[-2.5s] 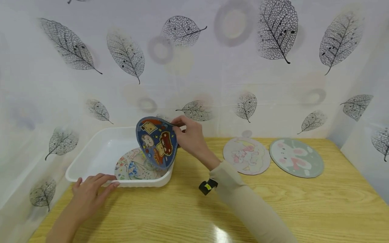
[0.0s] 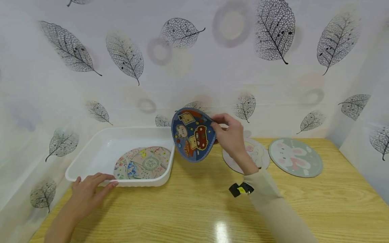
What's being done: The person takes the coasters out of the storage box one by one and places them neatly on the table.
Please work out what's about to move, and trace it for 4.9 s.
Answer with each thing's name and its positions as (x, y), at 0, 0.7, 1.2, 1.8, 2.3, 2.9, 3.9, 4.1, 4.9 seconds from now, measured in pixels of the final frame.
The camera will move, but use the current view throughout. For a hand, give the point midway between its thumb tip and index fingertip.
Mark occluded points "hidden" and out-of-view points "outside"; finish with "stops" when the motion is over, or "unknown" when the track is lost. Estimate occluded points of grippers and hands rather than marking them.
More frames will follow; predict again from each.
dark blue cartoon coaster: (193, 135) (196, 141) (197, 145) (197, 147) (197, 148) (197, 151) (197, 153) stops
right hand: (210, 121) (213, 129) (213, 132) (212, 133) (212, 135) (210, 137) (210, 138) stops

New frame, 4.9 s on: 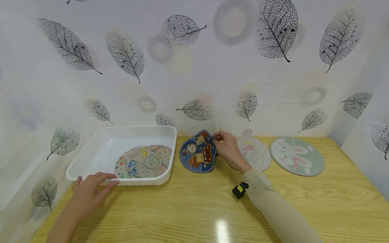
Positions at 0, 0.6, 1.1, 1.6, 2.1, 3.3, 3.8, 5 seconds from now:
right hand: (212, 139) (212, 140) (213, 141) (215, 141) (217, 143) (221, 146) (221, 147) (216, 158)

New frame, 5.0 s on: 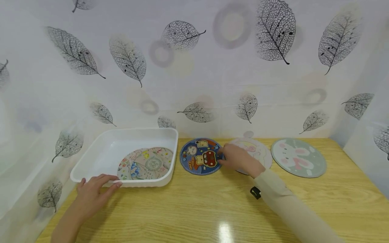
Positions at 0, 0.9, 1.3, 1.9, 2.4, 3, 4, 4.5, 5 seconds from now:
left hand: (120, 183) (122, 185) (122, 187) stops
right hand: (217, 160) (213, 167) (209, 168) (194, 170) (184, 171) (167, 171) (153, 167) (151, 158) (153, 157)

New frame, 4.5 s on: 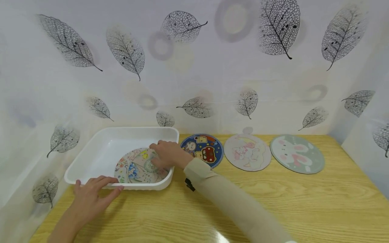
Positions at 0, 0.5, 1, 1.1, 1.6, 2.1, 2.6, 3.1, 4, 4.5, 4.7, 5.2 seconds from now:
pale pink floral coaster: (150, 165) (150, 165) (150, 165) (150, 165) (150, 164) (150, 164) (150, 165) (147, 166) (149, 161) (149, 160) (150, 158) (155, 153)
right hand: (150, 154) (151, 154) (153, 156) (153, 154) (156, 151) (152, 150) (147, 149) (143, 149) (148, 144) (151, 142) (152, 140) (158, 136)

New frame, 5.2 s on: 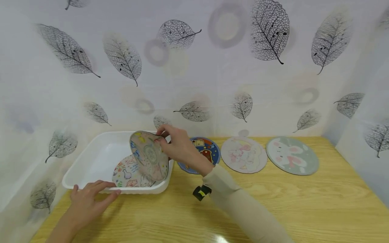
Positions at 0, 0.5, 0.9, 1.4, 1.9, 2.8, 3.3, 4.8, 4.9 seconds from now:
pale pink floral coaster: (150, 155) (152, 152) (159, 149) (165, 150) (171, 154) (186, 155) (195, 161) (234, 158) (236, 158)
right hand: (155, 139) (162, 135) (170, 133) (177, 133) (187, 136) (206, 140) (216, 146) (257, 146) (260, 147)

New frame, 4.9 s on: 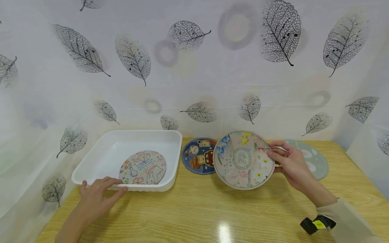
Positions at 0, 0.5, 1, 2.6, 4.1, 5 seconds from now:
pale pink floral coaster: (243, 160) (252, 163) (260, 167) (289, 190) hidden (292, 201)
right hand: (268, 149) (277, 152) (286, 156) (315, 179) unknown

